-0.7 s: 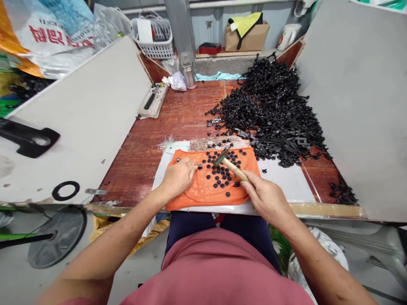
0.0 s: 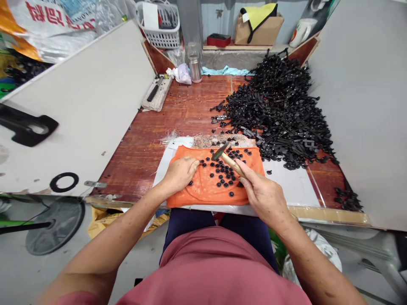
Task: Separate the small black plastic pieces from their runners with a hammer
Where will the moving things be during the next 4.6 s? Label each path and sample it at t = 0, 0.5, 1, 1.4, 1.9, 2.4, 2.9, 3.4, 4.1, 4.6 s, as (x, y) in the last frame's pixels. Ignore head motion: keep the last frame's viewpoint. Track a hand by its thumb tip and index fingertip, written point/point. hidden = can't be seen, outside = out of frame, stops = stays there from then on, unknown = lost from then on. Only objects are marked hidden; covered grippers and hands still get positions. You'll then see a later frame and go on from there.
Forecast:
hammer with wooden handle and green head: (240, 171) (243, 174) (230, 168) (232, 171) (291, 160) (303, 142) (326, 150) (275, 196) (285, 197) (277, 200)
black plastic runner: (195, 165) (198, 166) (199, 165) (201, 165) (167, 151) (133, 138) stops
black plastic runner: hidden hidden hidden hidden hidden hidden (304, 158) (212, 183) (211, 200) (210, 201)
right hand: (243, 179)/(237, 160) (247, 182)/(240, 164) (234, 176)/(225, 158) (233, 177)/(222, 159) (288, 165)/(284, 166) (296, 145)/(298, 143) (311, 140)/(306, 146) (262, 197)/(255, 185) (281, 198)/(275, 190) (276, 206)/(270, 189)

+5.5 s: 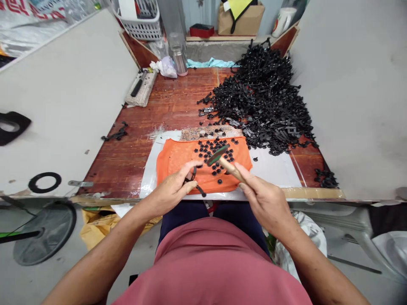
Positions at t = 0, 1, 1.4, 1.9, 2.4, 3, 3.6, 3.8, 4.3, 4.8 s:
hammer with wooden handle and green head: (240, 175) (250, 182) (249, 182) (229, 170) (228, 172) (242, 167) (257, 190) (253, 195) (252, 198) (259, 193)
black plastic runner: (195, 181) (190, 162) (191, 163) (191, 163) (190, 163) (193, 170) (208, 183) (209, 183) (213, 183) (213, 184)
left hand: (196, 180)/(201, 169) (193, 164)/(188, 172) (194, 165)/(189, 173) (195, 166)/(192, 170) (188, 164)/(191, 164) (183, 169)/(184, 175) (208, 177)/(211, 177) (210, 176)/(211, 180) (211, 176)/(214, 178) (210, 176)/(212, 175)
right hand: (244, 186)/(235, 164) (253, 189)/(247, 171) (252, 188)/(245, 171) (233, 177)/(224, 158) (232, 178)/(217, 159) (244, 174)/(235, 155) (261, 197)/(255, 179) (258, 202)/(251, 183) (256, 205)/(250, 186) (262, 203)/(255, 182)

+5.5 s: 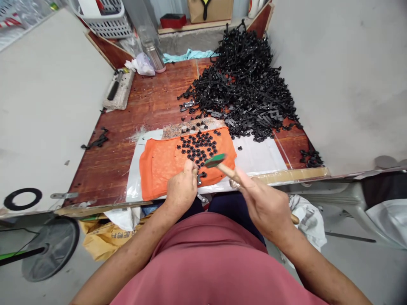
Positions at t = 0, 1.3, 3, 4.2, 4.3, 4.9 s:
hammer with wooden handle and green head: (240, 180) (222, 161) (268, 126) (235, 188) (237, 183) (239, 191)
black plastic runner: (198, 179) (105, 113) stops
black plastic runner: hidden hidden hidden (210, 178) (185, 173) (173, 165)
left hand: (193, 171)/(193, 171) (211, 168)/(209, 169) (176, 179)/(178, 174) (203, 173)/(209, 167) (179, 168)/(186, 170) (168, 161)/(168, 171)
right hand: (243, 188)/(232, 169) (217, 164)/(214, 163) (261, 134)/(260, 130) (215, 182)/(221, 180) (219, 184)/(220, 178) (237, 194)/(233, 185)

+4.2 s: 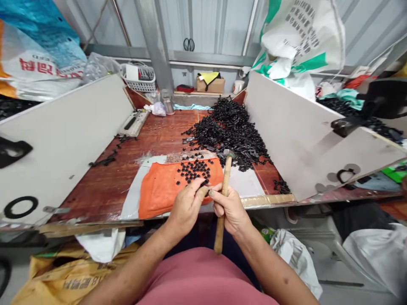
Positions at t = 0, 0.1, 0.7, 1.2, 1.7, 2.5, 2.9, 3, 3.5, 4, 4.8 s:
hammer with wooden handle and green head: (224, 197) (225, 195) (227, 210) (228, 210) (229, 210) (227, 203) (204, 178) (200, 183) (200, 184) (202, 182) (198, 190)
black plastic runner: (206, 190) (186, 187) (173, 183) (173, 182) (172, 183) (171, 183) (172, 184) (171, 185) (172, 186) (170, 184) (179, 183)
left hand: (202, 185)/(205, 183) (183, 181)/(187, 185) (170, 179)/(168, 189) (170, 178)/(167, 188) (170, 182)/(167, 190) (171, 183)/(169, 191) (171, 183)/(172, 191) (171, 182)/(172, 191) (171, 181)/(172, 191) (166, 186)/(174, 180) (179, 183)/(181, 183)
right hand: (211, 190)/(214, 192) (213, 194)/(213, 192) (226, 212)/(222, 206) (225, 212)/(221, 206) (225, 212)/(222, 206) (226, 205)/(221, 196) (204, 184)/(196, 172) (203, 186)/(195, 174) (201, 185)/(194, 172) (202, 184)/(192, 172) (185, 193)/(189, 195)

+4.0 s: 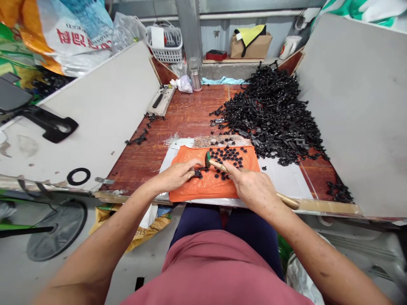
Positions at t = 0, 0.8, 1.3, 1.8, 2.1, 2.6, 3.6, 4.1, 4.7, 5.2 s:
hammer with wooden handle and green head: (235, 175) (233, 186) (270, 204) (260, 212) (261, 207) (247, 186) (237, 185) (246, 199) (262, 210) (264, 203)
black plastic runner: (198, 172) (211, 175) (202, 182) (213, 177) (213, 176) (214, 177) (218, 185) stops
left hand: (195, 174)/(202, 169) (211, 175)/(212, 174) (206, 176)/(200, 186) (214, 178)/(206, 186) (214, 179)/(206, 186) (214, 178)/(206, 186) (227, 194)/(224, 192) (217, 183)/(219, 179) (217, 173)/(216, 177) (215, 174)/(215, 178)
right hand: (234, 177)/(223, 162) (218, 188)/(222, 190) (263, 207)/(258, 202) (258, 216)/(253, 204) (262, 211)/(256, 197) (249, 193)/(240, 174) (229, 188)/(228, 188) (230, 198)/(233, 197) (262, 213)/(255, 203) (265, 208)/(259, 193)

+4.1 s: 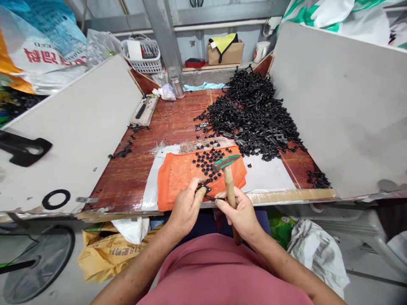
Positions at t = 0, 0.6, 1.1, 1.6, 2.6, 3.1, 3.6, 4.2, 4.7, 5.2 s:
hammer with wooden handle and green head: (231, 197) (250, 207) (250, 199) (244, 185) (299, 139) (301, 142) (256, 179) (255, 202) (253, 204) (252, 202)
black plastic runner: (207, 191) (209, 187) (208, 190) (209, 191) hidden hidden (130, 113) stops
black plastic runner: hidden hidden hidden hidden hidden (288, 141) (235, 160) (196, 177) stops
left hand: (202, 186)/(205, 182) (203, 176)/(203, 180) (202, 177)/(202, 181) (202, 179)/(202, 180) unknown
right hand: (216, 199)/(219, 197) (250, 209)/(244, 200) (251, 204)/(245, 190) (244, 194)/(235, 175) (289, 146)/(291, 143) (293, 129)/(292, 133) (246, 168)/(241, 170) (255, 205)/(247, 200) (252, 206)/(245, 198) (253, 204)/(246, 193)

